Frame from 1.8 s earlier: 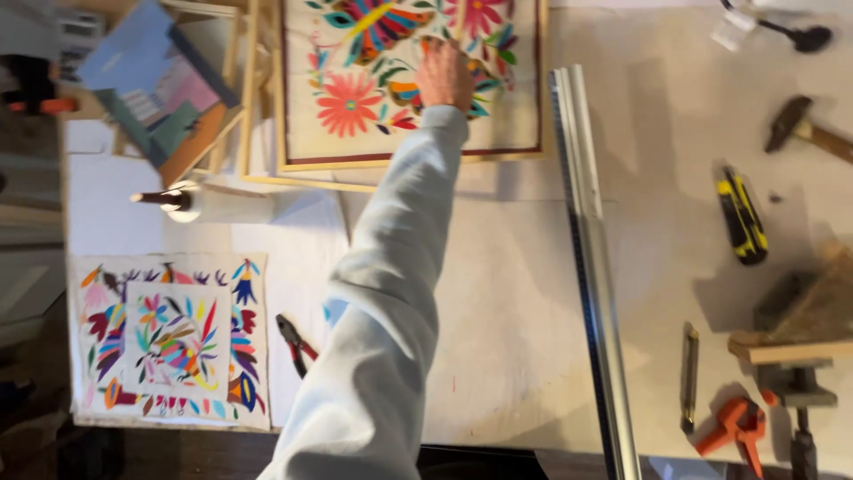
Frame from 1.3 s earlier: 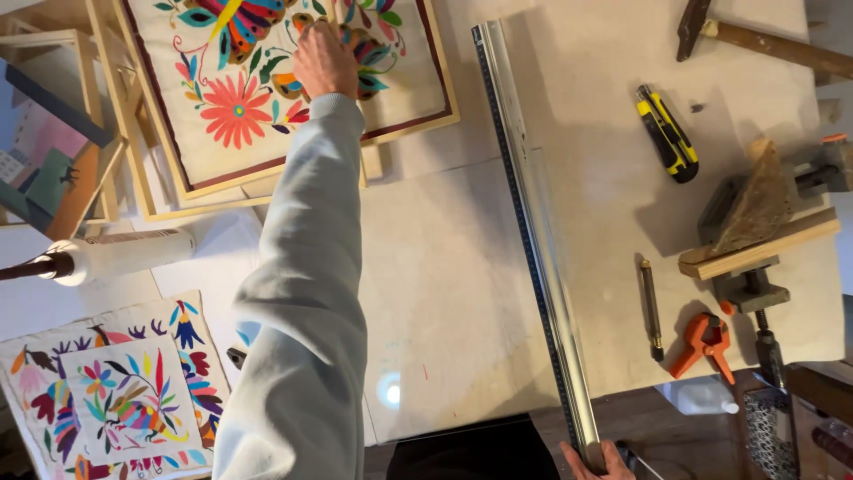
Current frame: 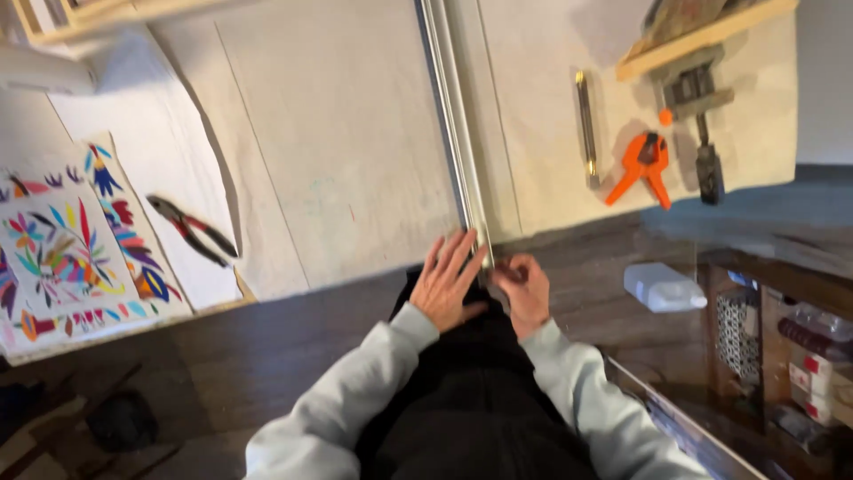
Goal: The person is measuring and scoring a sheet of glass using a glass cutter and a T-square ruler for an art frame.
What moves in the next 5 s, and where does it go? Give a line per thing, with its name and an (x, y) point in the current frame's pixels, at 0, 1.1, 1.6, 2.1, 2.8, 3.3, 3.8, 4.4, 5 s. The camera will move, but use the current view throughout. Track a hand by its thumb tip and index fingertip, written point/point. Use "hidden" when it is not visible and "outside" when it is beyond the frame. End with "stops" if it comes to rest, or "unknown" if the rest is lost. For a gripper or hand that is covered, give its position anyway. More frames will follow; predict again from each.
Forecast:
long aluminium ruler: (450, 93) (457, 98) (454, 84) (454, 88) (468, 134) (465, 143) (452, 147) stops
left hand: (482, 312)/(485, 249) (495, 292)/(496, 241) (499, 286)/(498, 239) (496, 282)/(491, 234) (490, 274)/(491, 231) (485, 281)/(479, 228) (344, 289)/(301, 247) (347, 283)/(306, 247) (442, 304)/(417, 249)
right hand: (496, 281)/(507, 271) (509, 280)/(513, 262) (515, 276)/(519, 266) (507, 271)/(510, 259) (508, 294)/(519, 278) (516, 287)/(524, 274) (507, 256)/(508, 233) (506, 251)/(509, 230) (580, 188)/(599, 184)

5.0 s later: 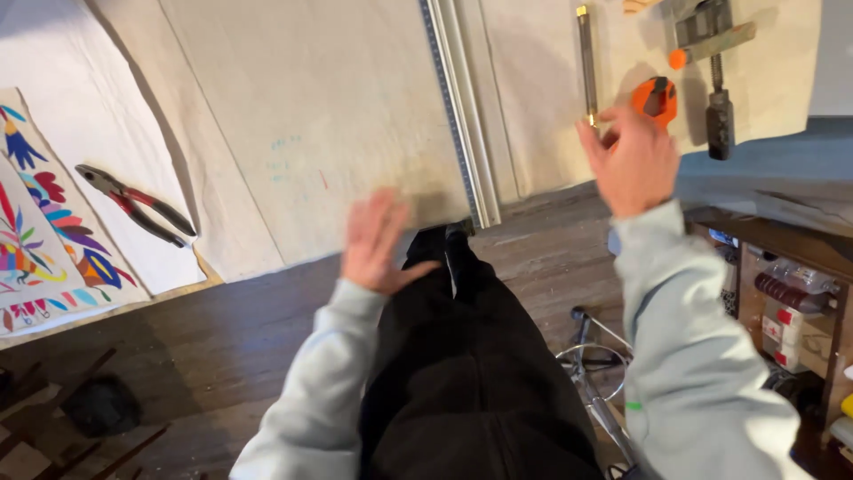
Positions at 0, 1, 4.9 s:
long aluminium ruler: (452, 73) (472, 153) hidden
glass cutter with brass ends: (588, 67) (548, 128) hidden
left hand: (430, 264)/(401, 204) (488, 200)/(483, 142) unknown
right hand: (580, 130)/(600, 124) (536, 136)/(531, 131) unknown

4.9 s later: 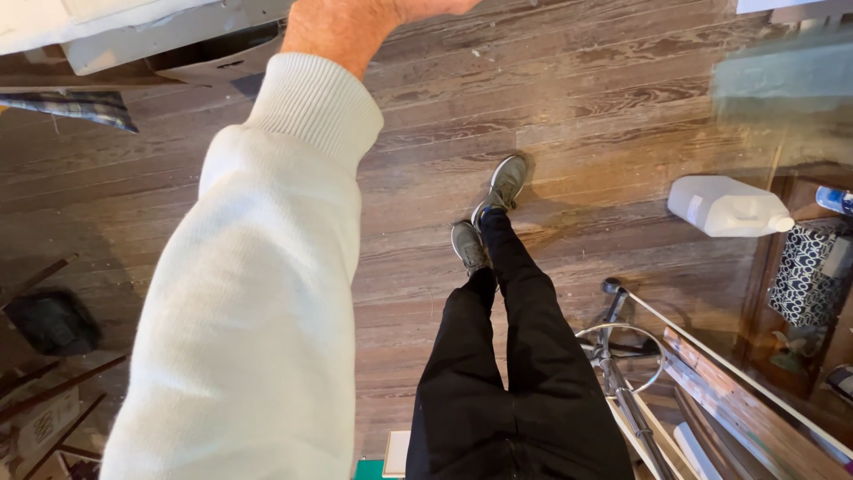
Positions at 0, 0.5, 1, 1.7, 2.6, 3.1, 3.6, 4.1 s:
orange spring clamp: outside outside outside outside (464, 137) (438, 73) (444, 83) (445, 82)

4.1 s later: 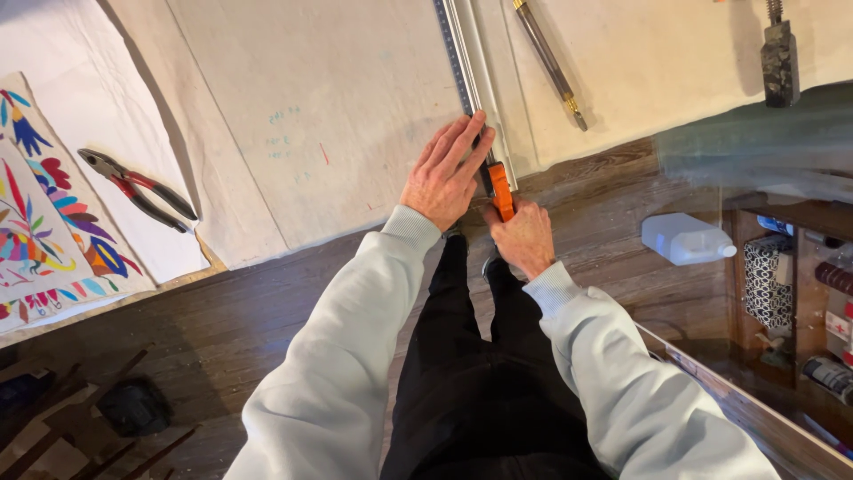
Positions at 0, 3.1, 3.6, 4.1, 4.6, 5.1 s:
long aluminium ruler: (468, 67) hidden hidden (472, 131) (442, 48) (430, 56)
orange spring clamp: (500, 189) (475, 218) stops

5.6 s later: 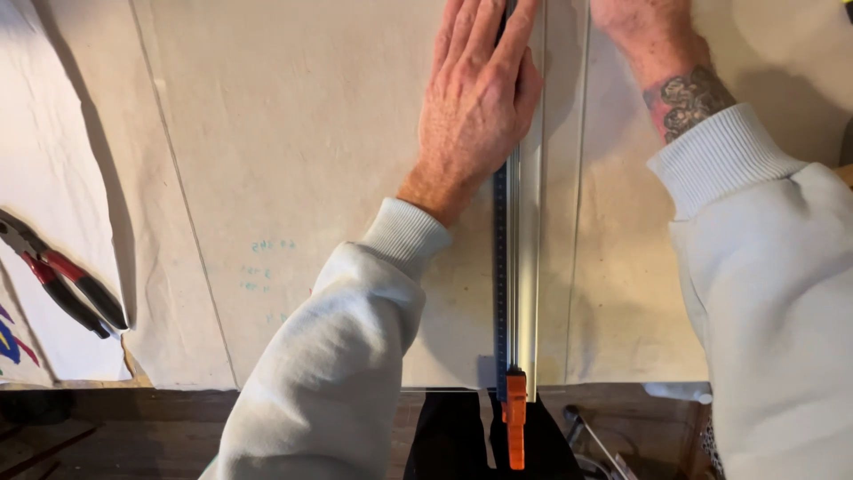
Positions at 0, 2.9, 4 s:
long aluminium ruler: (521, 187) (547, 188) (557, 184)
left hand: (525, 49)/outside (585, 1)/(559, 2) outside
right hand: (610, 86)/(603, 99) (581, 84)/(576, 89) (575, 89)/(571, 92)

